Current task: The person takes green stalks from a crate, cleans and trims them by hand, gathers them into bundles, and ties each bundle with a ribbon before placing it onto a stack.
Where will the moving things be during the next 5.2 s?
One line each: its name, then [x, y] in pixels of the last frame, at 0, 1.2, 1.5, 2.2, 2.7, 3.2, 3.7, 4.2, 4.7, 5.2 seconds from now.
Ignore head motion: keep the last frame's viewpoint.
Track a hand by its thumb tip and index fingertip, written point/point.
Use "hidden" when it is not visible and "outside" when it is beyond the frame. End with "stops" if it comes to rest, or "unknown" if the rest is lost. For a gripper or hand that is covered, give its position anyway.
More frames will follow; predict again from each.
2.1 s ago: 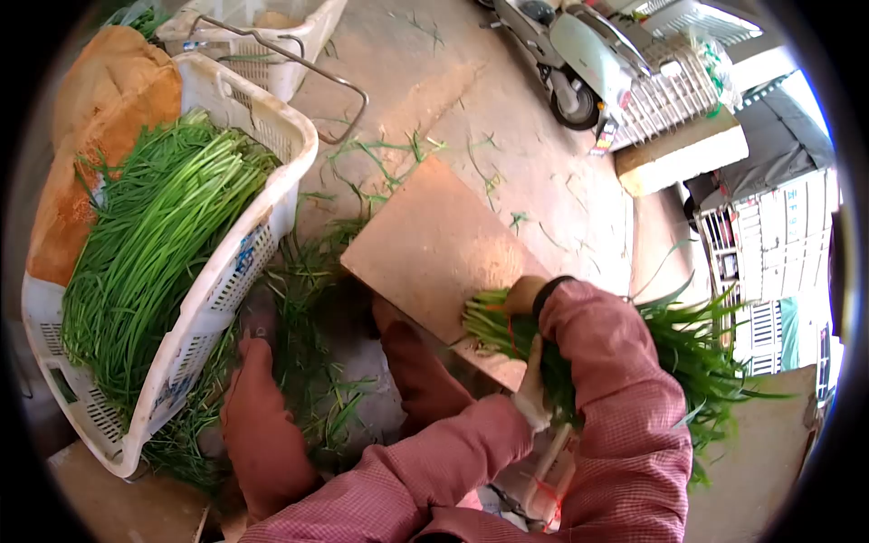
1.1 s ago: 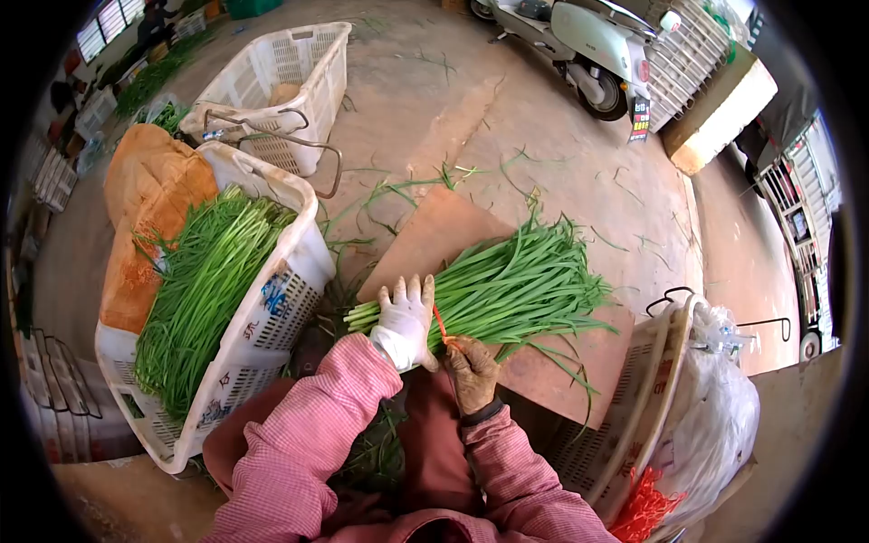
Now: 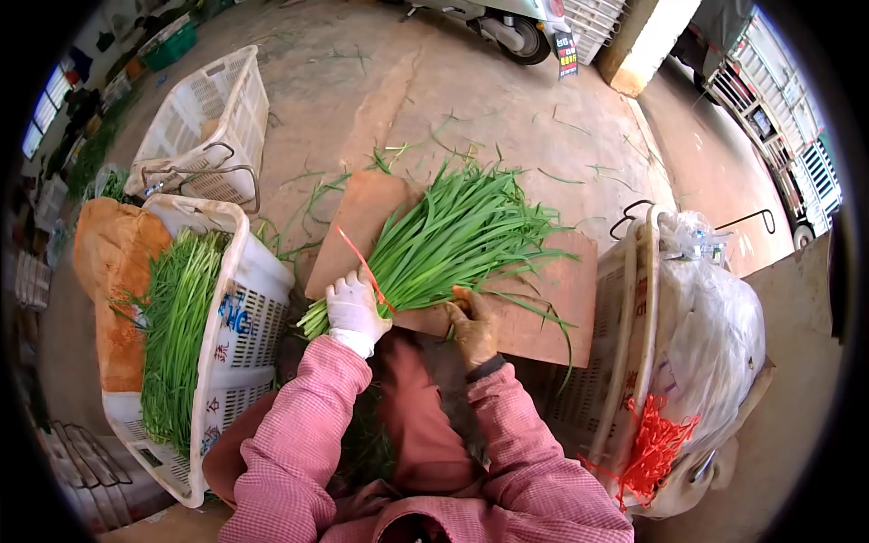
bundle of green stalks tied with red ribbon: [434, 247] [433, 251] [437, 248] [378, 307] [342, 300] [398, 64] [475, 175] [391, 445] [165, 463] outside
left hand: [387, 321]/[360, 268] [384, 318]/[357, 267] [384, 317]/[357, 266] [335, 384]/[361, 386] [374, 485]/[356, 417] [395, 327]/[376, 236] [419, 311]/[386, 237] [204, 459]/[235, 393] [139, 491]/[123, 432] outside
right hand: [451, 302]/[457, 290] [442, 296]/[434, 305] [418, 311]/[418, 313] [561, 245]/[554, 236] [363, 447]/[353, 377] [405, 315]/[398, 271] [427, 291]/[421, 265] [382, 375]/[344, 367] outside/[184, 434] outside

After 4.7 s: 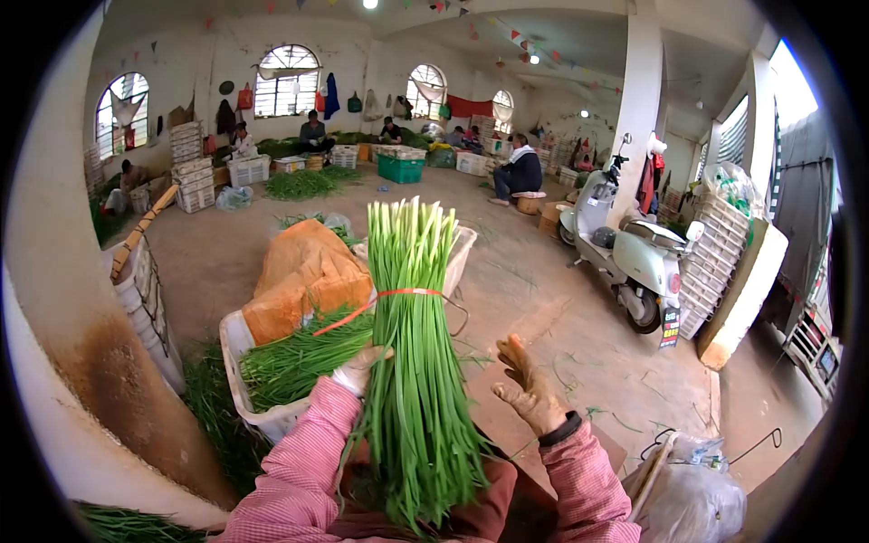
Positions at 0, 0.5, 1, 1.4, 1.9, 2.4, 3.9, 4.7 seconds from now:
bundle of green stalks tied with red ribbon: [414, 360] [270, 478] [313, 503] [296, 522] [263, 538] [270, 531] hidden hidden
left hand: [389, 352]/[395, 336] [265, 509]/[264, 458] [305, 542]/[274, 503] [292, 537]/[252, 484] [306, 514]/[266, 487] [299, 496]/[284, 488] outside [297, 486]/[294, 470]
right hand: [493, 391]/[513, 337] [367, 421]/[318, 410] [347, 452]/[336, 422] [269, 498]/[269, 498] [240, 483]/[252, 502] [269, 510]/[283, 521] [340, 464]/[333, 465] [437, 508]/[446, 490]

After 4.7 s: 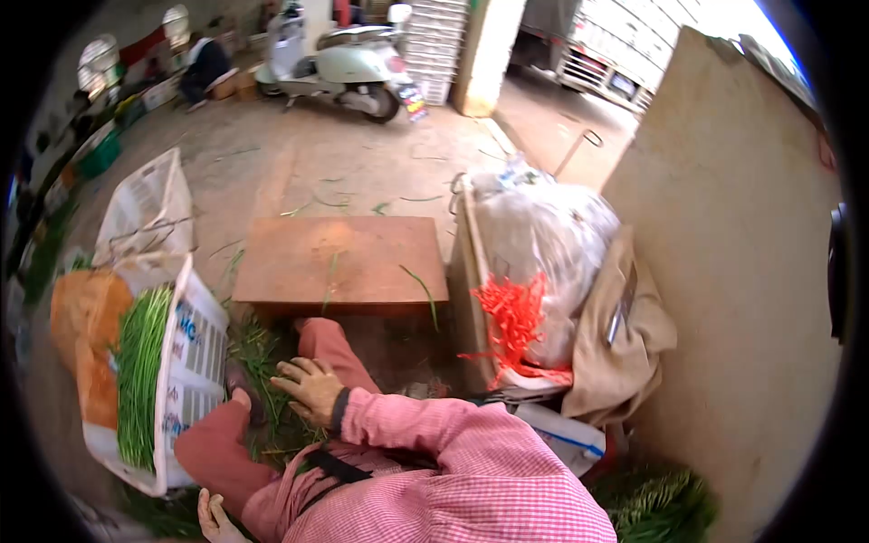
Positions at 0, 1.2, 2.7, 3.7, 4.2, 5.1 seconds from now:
red ribbon: hidden hidden hidden [486, 332] [437, 334] [249, 295]
left hand: [215, 502]/[201, 491] [325, 442]/[318, 438] [318, 461]/[310, 450] [303, 400]/[304, 393] [291, 393]/[288, 386] [223, 413]/[219, 404]
right hand: [296, 406]/[282, 384] [582, 231]/[588, 217] [573, 217]/[577, 210] [505, 350]/[500, 339] [465, 326]/[466, 325] [268, 292]/[268, 297]

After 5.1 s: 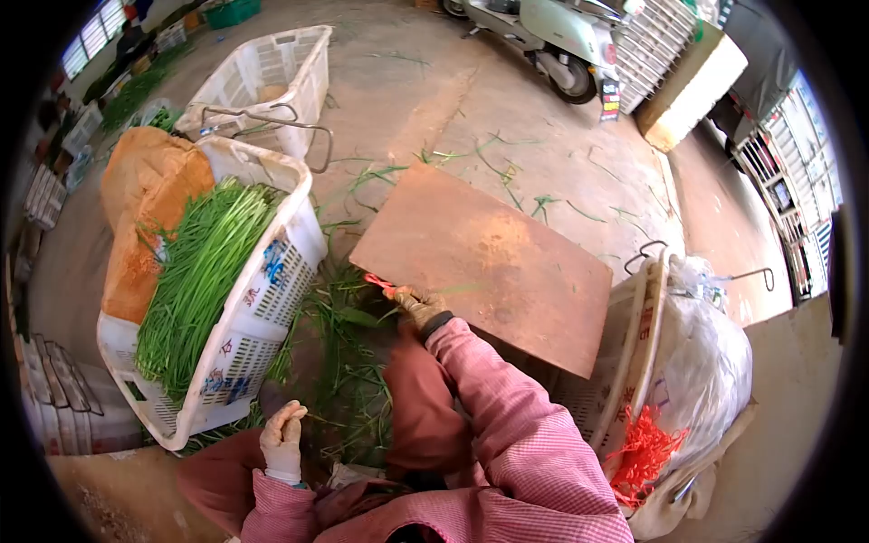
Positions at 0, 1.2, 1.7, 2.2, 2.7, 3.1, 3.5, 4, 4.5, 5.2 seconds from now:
red ribbon: [387, 286] [486, 282] stops
untied bunch of green stalks: hidden [190, 265] [225, 238] [215, 247] [163, 270] [99, 311] [94, 508] outside [188, 536] outside
left hand: [293, 420]/[290, 407] [216, 291]/[186, 250] [267, 249]/[240, 209] [234, 244]/[217, 219] [190, 280]/[179, 255] [101, 366]/[66, 341] unknown
right hand: [411, 286]/[406, 289] [358, 301]/[367, 254] [359, 350]/[351, 312] [329, 337]/[315, 294] [161, 296]/[162, 229] [84, 241]/[85, 232] unknown

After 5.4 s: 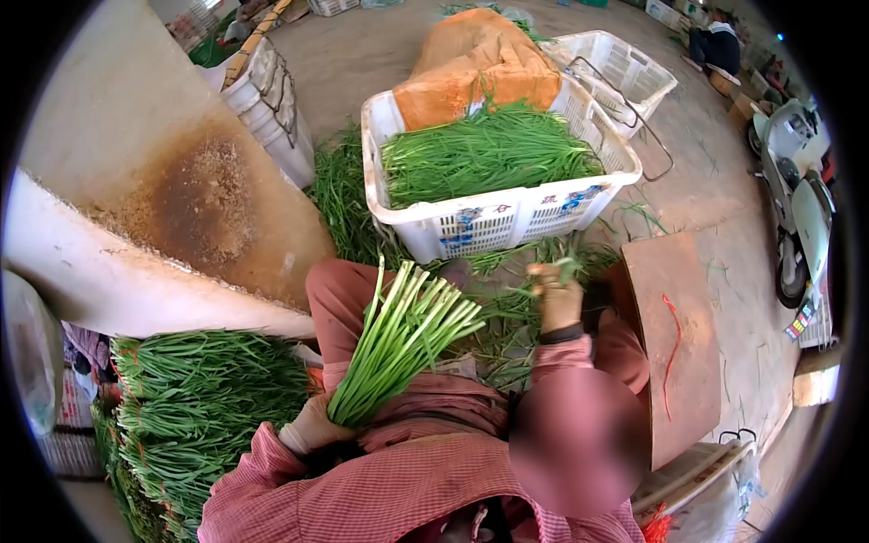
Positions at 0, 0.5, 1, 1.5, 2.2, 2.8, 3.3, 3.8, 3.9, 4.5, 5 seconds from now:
untied bunch of green stalks: [387, 353] [384, 363] [356, 354] [345, 338] [343, 344] [350, 330] [356, 339] [413, 353] [422, 348] [471, 330] [500, 340]
left hand: [363, 430]/[363, 397] [345, 407]/[344, 367] [302, 365]/[321, 336] [295, 347]/[320, 321] [293, 344]/[318, 322] [296, 336]/[317, 311] [308, 339]/[334, 314] [355, 396]/[372, 361] [354, 407]/[377, 376] [408, 374]/[434, 364] [429, 377]/[452, 370]
right hand: [526, 276]/[517, 275] [481, 317]/[471, 313] [454, 349]/[451, 332] [438, 342]/[440, 327] [443, 314]/[444, 307] [466, 325]/[456, 333] [446, 313]/[444, 304] [525, 315]/[514, 314] [561, 329]/[572, 315] [511, 518]/[533, 521] [620, 416]/[636, 399]

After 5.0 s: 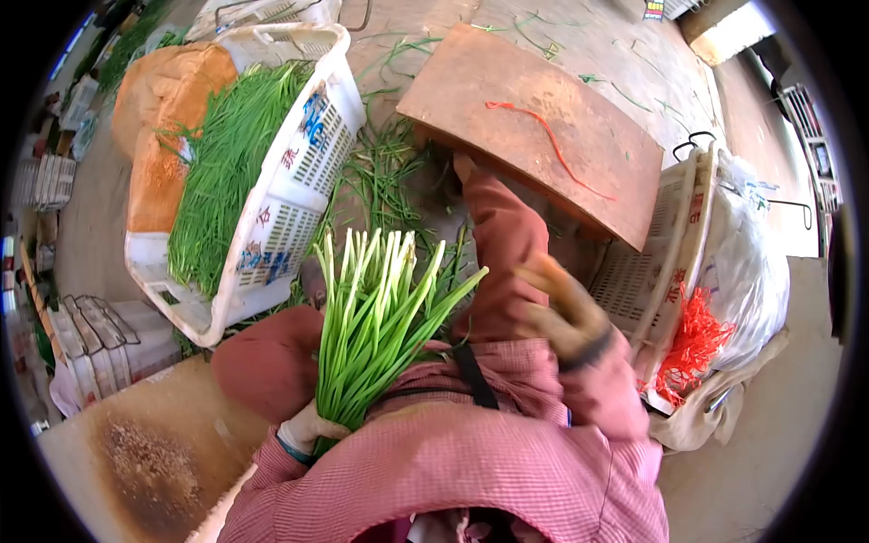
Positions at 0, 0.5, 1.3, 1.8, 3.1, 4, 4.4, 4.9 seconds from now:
untied bunch of green stalks: [367, 339] [323, 368] [317, 384] [323, 382] [328, 405] [327, 380] [334, 377] [368, 374]
a few thin green stalks: hidden hidden hidden hidden hidden hidden [385, 219] [411, 232]
left hand: [350, 437]/[362, 405] [344, 461]/[343, 431] [360, 458]/[336, 426] [356, 459]/[333, 432] [310, 455]/[277, 395] [336, 417]/[338, 382] [331, 420]/[335, 385] [365, 445]/[368, 395]
right hand: [536, 318]/[543, 271] [463, 352]/[456, 340] [317, 344]/[312, 302] [342, 187]/[341, 163] [299, 308]/[270, 356] [351, 346]/[334, 329] [407, 153]/[413, 150] [409, 171]/[394, 160]

